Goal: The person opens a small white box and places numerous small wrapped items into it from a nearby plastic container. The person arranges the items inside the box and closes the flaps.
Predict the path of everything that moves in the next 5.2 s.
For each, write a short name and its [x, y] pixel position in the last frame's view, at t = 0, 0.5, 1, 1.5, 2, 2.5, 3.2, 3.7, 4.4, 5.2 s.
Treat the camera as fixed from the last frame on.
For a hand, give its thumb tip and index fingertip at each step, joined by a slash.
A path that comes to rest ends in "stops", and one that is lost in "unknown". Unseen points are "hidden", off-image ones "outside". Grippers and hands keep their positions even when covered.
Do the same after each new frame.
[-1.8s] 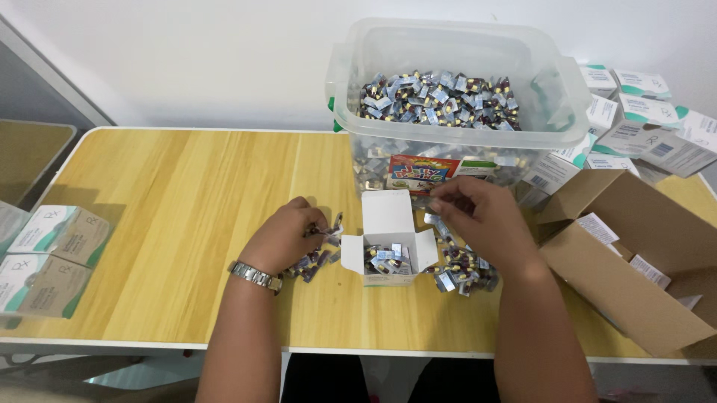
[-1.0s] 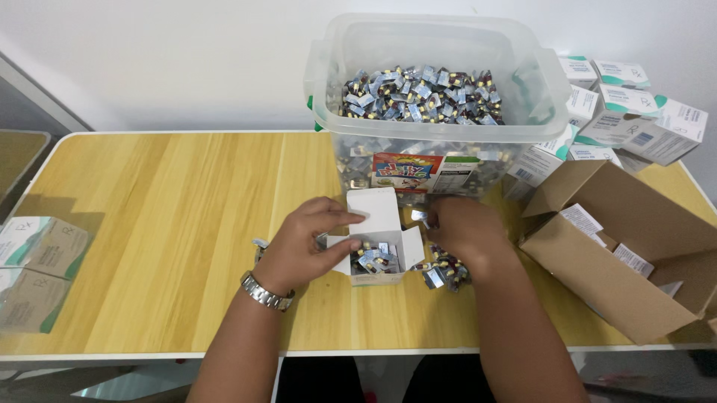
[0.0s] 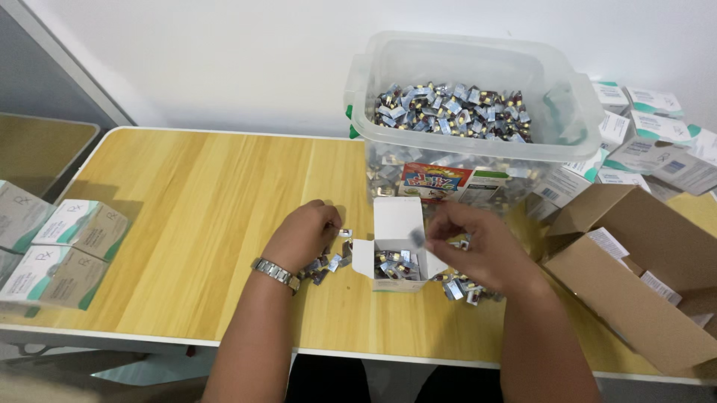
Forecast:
foil-wrapped capsule: hidden hidden hidden hidden hidden hidden hidden hidden [340, 248] [402, 318]
foil-wrapped capsule: hidden hidden hidden hidden hidden [325, 232] [367, 221] hidden hidden hidden
foil-wrapped capsule: [345, 233] [345, 233] [337, 230] [344, 212] hidden hidden hidden hidden hidden hidden
left hand: [335, 228]/[335, 226] [371, 239]/[374, 222] [338, 239]/[336, 228] [341, 217]/[338, 212] [324, 221]/[325, 211] [320, 237]/[318, 234] [356, 221]/[357, 215] [345, 227]/[345, 210] [338, 248]/[338, 239] [309, 222]/[305, 210]
right hand: [430, 241]/[436, 233] [446, 260]/[451, 250] [465, 230]/[472, 227] [462, 231]/[455, 212] [440, 249]/[433, 239] [455, 216]/[459, 207] [461, 254]/[457, 239] [460, 249]/[460, 244] [460, 244]/[461, 236] [451, 210]/[456, 200]

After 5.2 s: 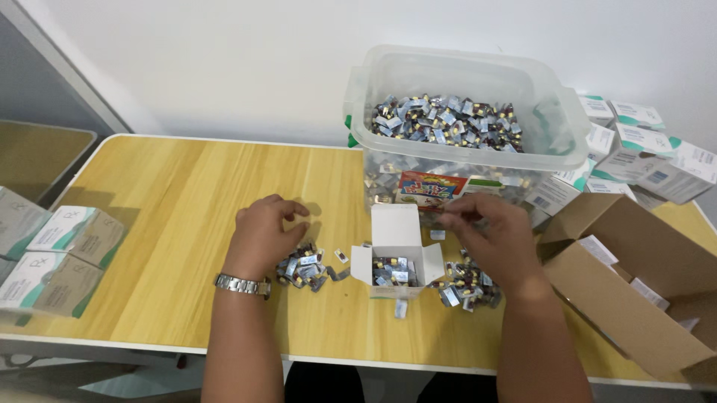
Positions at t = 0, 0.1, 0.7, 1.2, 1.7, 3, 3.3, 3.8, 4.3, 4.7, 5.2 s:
foil-wrapped capsule: [401, 308] [401, 308] [401, 308] [401, 308] [421, 362] hidden hidden hidden hidden hidden hidden
foil-wrapped capsule: hidden hidden hidden hidden hidden hidden hidden [379, 315] [379, 315] [347, 356] [376, 323]
foil-wrapped capsule: [342, 256] [342, 256] [342, 256] [342, 256] [342, 256] hidden [341, 256] [338, 218] [386, 251] [374, 232] [368, 230]
foil-wrapped capsule: [439, 208] [429, 231] [420, 229] [432, 205] [436, 203] hidden hidden hidden hidden hidden hidden
left hand: [307, 230]/[303, 218] [313, 242]/[302, 228] [310, 244]/[306, 241] [382, 257]/[386, 247] [399, 373]/[406, 359] [329, 219]/[330, 206] [337, 266]/[340, 252] [336, 223]/[332, 217] [386, 259]/[383, 247] [369, 241]/[364, 231] [361, 238]/[358, 228]
right hand: [446, 218]/[450, 208] [434, 236]/[436, 225] [421, 238]/[428, 229] [437, 213]/[444, 204] [441, 210]/[449, 203] [447, 255]/[438, 242] [447, 245]/[444, 243] [438, 226]/[440, 220] [451, 256]/[446, 250] [368, 393]/[356, 367] [389, 341]/[383, 335]

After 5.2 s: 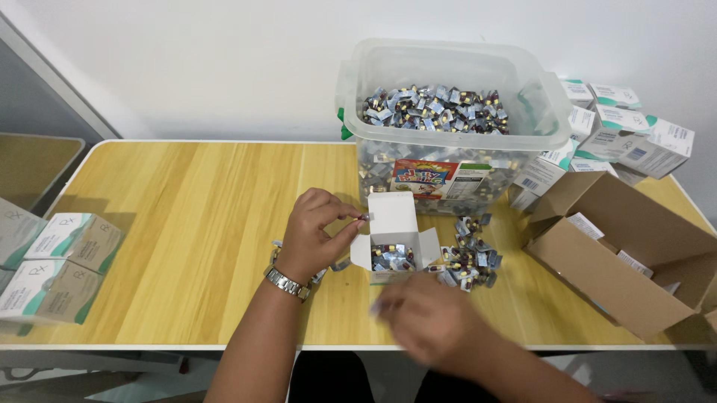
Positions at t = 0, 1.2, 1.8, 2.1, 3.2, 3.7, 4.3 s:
foil-wrapped capsule: hidden hidden [316, 235] [315, 236] [305, 211] [305, 218] [383, 243]
foil-wrapped capsule: hidden hidden [451, 235] [457, 235] [463, 200] [408, 236] hidden
left hand: [360, 226]/[356, 216] [308, 259]/[302, 241] [315, 241]/[310, 238] [313, 242]/[308, 237] [299, 204]/[308, 204] [302, 200]/[308, 214] [385, 249]/[396, 228]
right hand: [392, 321]/[386, 315] [455, 247]/[454, 237] [456, 234]/[449, 224] [453, 225]/[447, 222] [467, 200]/[455, 190] [417, 240]/[420, 227] [462, 214]/[466, 199]

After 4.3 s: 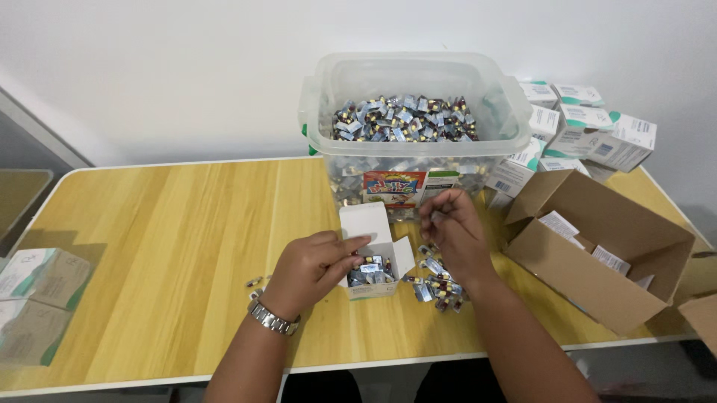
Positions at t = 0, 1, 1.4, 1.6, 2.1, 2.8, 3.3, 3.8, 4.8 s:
left hand: [359, 262]/[368, 240] [358, 263]/[344, 255] [379, 287]/[371, 273] [380, 293]/[372, 270] [332, 263]/[331, 220] [339, 253]/[347, 241] [315, 264]/[321, 247] [309, 255]/[310, 251] [332, 248]/[329, 243]
right hand: [436, 220]/[439, 204] [368, 279]/[368, 255] [379, 264]/[375, 250] [381, 268]/[369, 252] [366, 280]/[344, 258] [429, 230]/[418, 216] [430, 267]/[424, 246] [431, 251]/[430, 243] [429, 256]/[427, 244]

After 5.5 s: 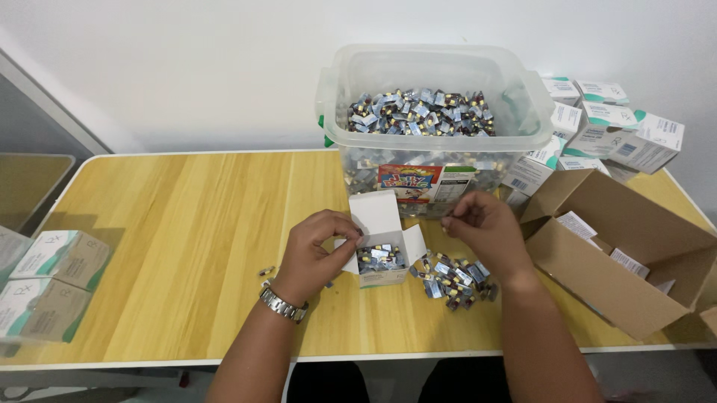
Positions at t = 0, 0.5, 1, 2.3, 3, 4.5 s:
foil-wrapped capsule: [446, 224] [402, 235] hidden hidden hidden hidden
left hand: [356, 240]/[353, 239] [361, 243]/[359, 241] [360, 240]/[362, 234] [333, 270]/[336, 254] [329, 262]/[328, 258] [372, 247]/[376, 234]
right hand: [446, 222]/[456, 216] [404, 243]/[413, 243] [419, 229]/[435, 233] [456, 223]/[492, 196] [461, 233]/[463, 226] [418, 229]/[422, 223]

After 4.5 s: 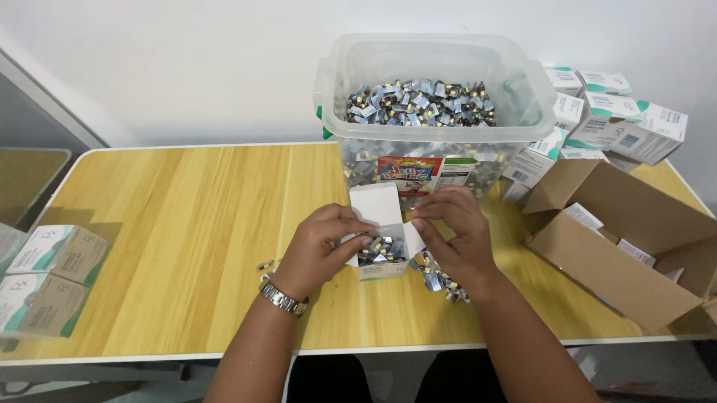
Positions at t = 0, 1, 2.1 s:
left hand: [368, 240]/[373, 227] [301, 264]/[298, 259] [295, 234]/[301, 220]
right hand: [415, 220]/[419, 215] [433, 221]/[434, 211] [426, 238]/[427, 226]

